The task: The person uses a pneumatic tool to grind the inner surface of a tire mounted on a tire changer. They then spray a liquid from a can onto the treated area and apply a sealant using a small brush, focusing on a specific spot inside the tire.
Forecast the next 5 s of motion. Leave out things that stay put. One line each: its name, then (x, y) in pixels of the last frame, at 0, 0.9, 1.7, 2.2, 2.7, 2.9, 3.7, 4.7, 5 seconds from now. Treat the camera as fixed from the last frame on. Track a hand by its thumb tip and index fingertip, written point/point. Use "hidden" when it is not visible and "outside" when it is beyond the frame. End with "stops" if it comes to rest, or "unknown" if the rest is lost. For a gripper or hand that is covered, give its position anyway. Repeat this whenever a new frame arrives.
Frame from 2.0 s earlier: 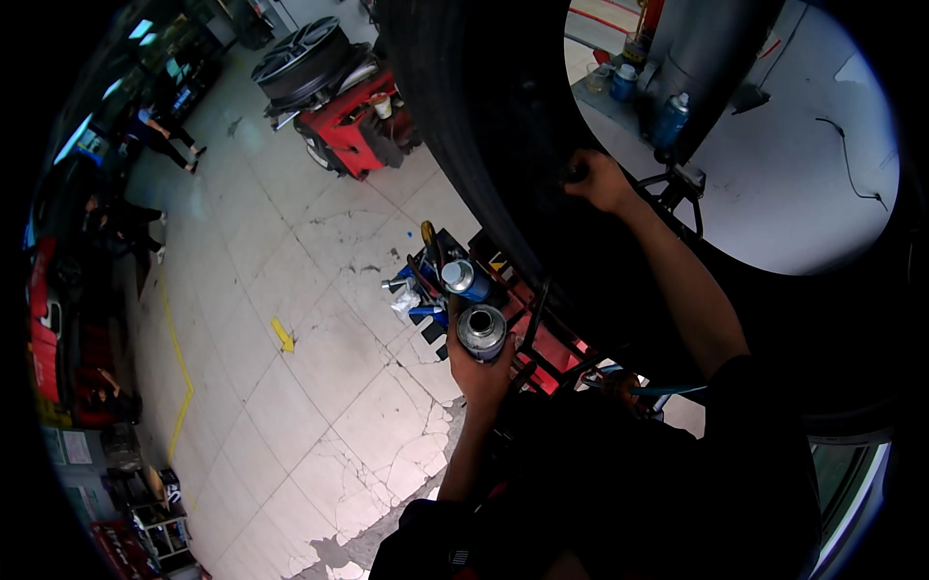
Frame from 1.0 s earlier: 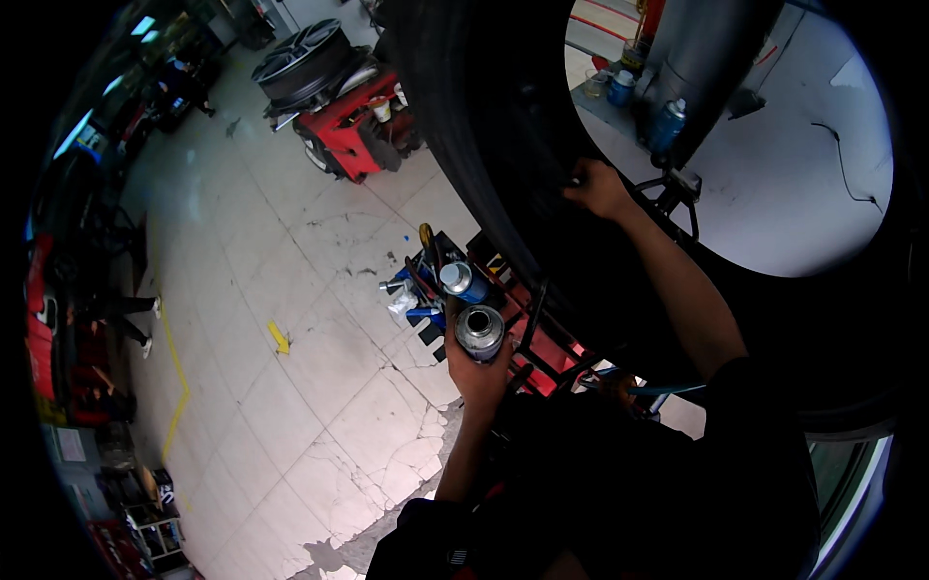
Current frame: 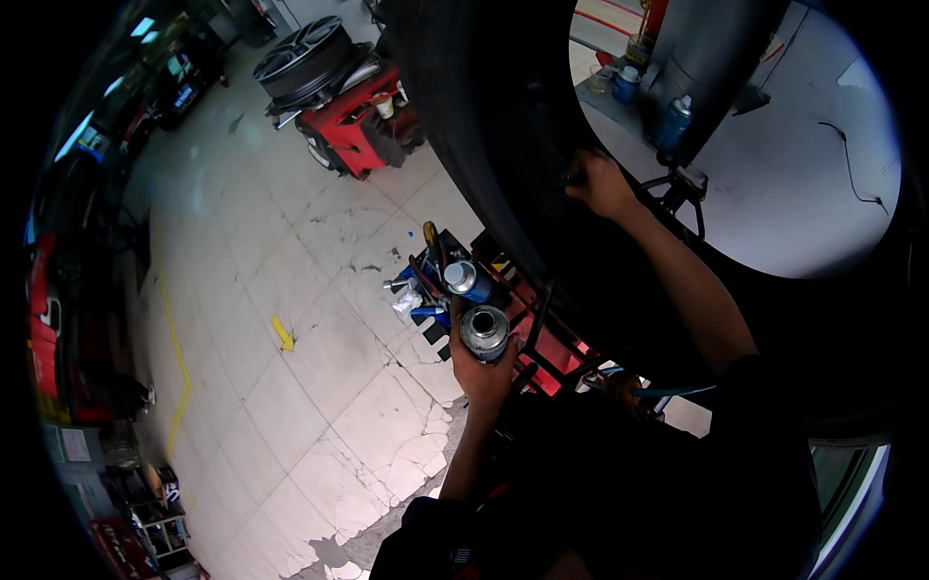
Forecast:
metal sealant can with white and red label: (485, 333) (484, 335) (485, 338) (473, 343) (398, 362) (374, 372) (417, 387) (362, 390) (388, 375)
screw cap with applicator brush: (572, 178) (575, 176) (577, 182) (536, 219) (453, 369) (406, 393) (431, 384) (381, 408) (399, 385)
left hand: (514, 338)/(462, 316) (512, 341)/(459, 318) (512, 344)/(460, 322) (500, 349)/(448, 324) (416, 362)/(383, 353) (405, 372)/(341, 361) (451, 392)/(381, 368) (397, 402)/(333, 364) (416, 386)/(354, 355)
right hand: (576, 192)/(577, 170) (578, 190)/(579, 166) (581, 198)/(582, 171) (549, 228)/(541, 201) (480, 384)/(457, 358) (459, 400)/(413, 393) (459, 396)/(429, 355) (425, 428)/(391, 441) (421, 403)/(412, 352)

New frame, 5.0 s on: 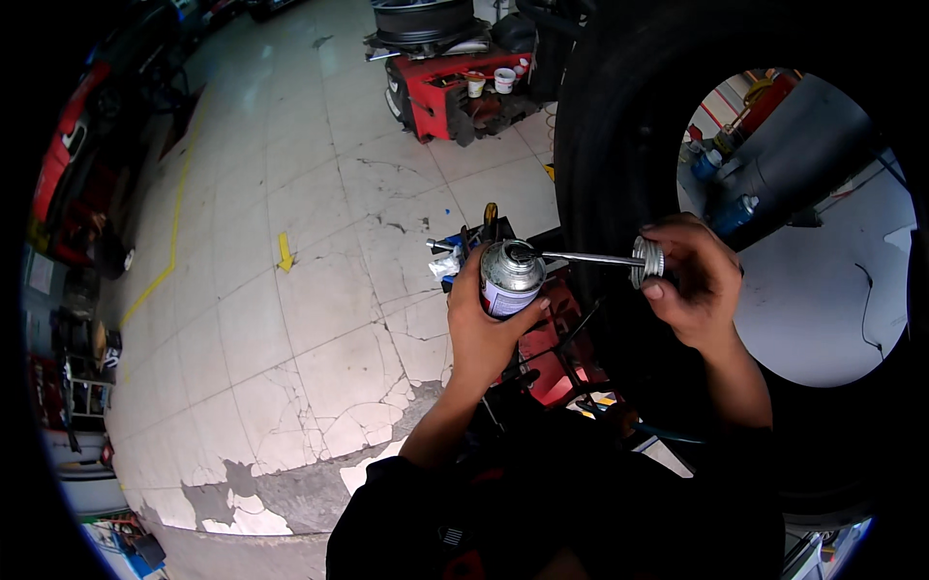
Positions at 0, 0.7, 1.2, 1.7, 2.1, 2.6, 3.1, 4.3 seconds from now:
metal sealant can with white and red label: (511, 280) (565, 261) (582, 287) (582, 288) (593, 283) stops
screw cap with applicator brush: (617, 260) (635, 240) (690, 222) (677, 207) (679, 199) (683, 197) (691, 194) (691, 194)
left hand: (532, 301)/(484, 245) (586, 286)/(550, 236) (602, 303)/(566, 261) (606, 301)/(567, 261) (615, 300)/(578, 256) stops
right hand: (639, 280)/(648, 233) (644, 216)/(638, 237) (694, 222)/(695, 221) (680, 204)/(681, 209) (681, 202)/(685, 205) (683, 204)/(691, 199) (686, 203)/(695, 198) (687, 204)/(697, 193)

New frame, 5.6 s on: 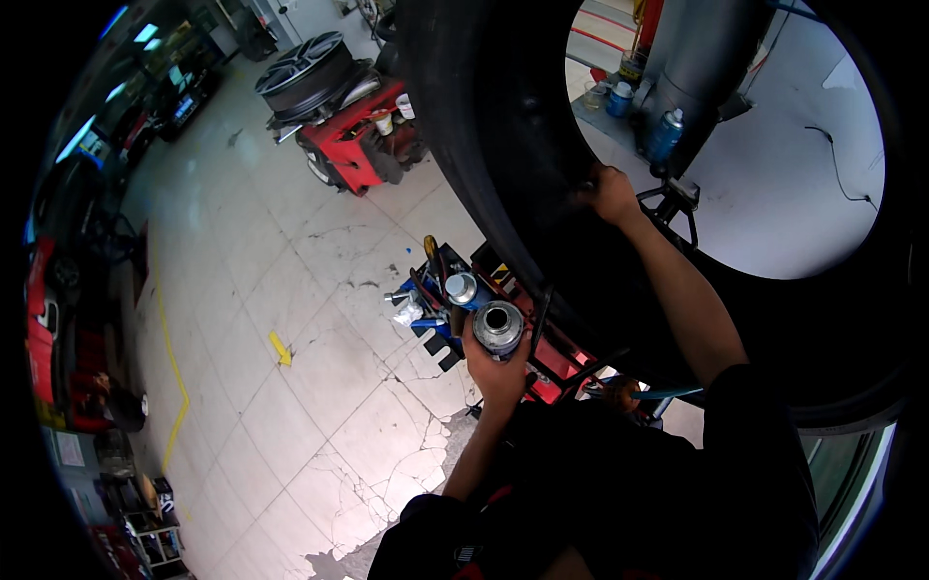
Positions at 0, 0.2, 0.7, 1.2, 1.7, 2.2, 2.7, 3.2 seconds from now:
metal sealant can with white and red label: (498, 329) (497, 331) (501, 324) (518, 326) (515, 328) (519, 330) (519, 328) (529, 228)
screw cap with applicator brush: (584, 187) (574, 182) (578, 190) (526, 303) hidden hidden hidden hidden
left hand: (526, 336)/(474, 313) (526, 335)/(473, 311) (527, 335)/(481, 306) (541, 330)/(496, 300) (539, 332)/(494, 303) (546, 332)/(499, 302) (544, 329)/(497, 300) (484, 331)/(475, 317)
right hand: (580, 197)/(589, 183) (571, 191)/(580, 179) (587, 186)/(587, 175) (540, 314)/(521, 306) (540, 324)/(531, 300) (538, 328)/(524, 301) (523, 325)/(523, 296) (533, 177)/(553, 182)

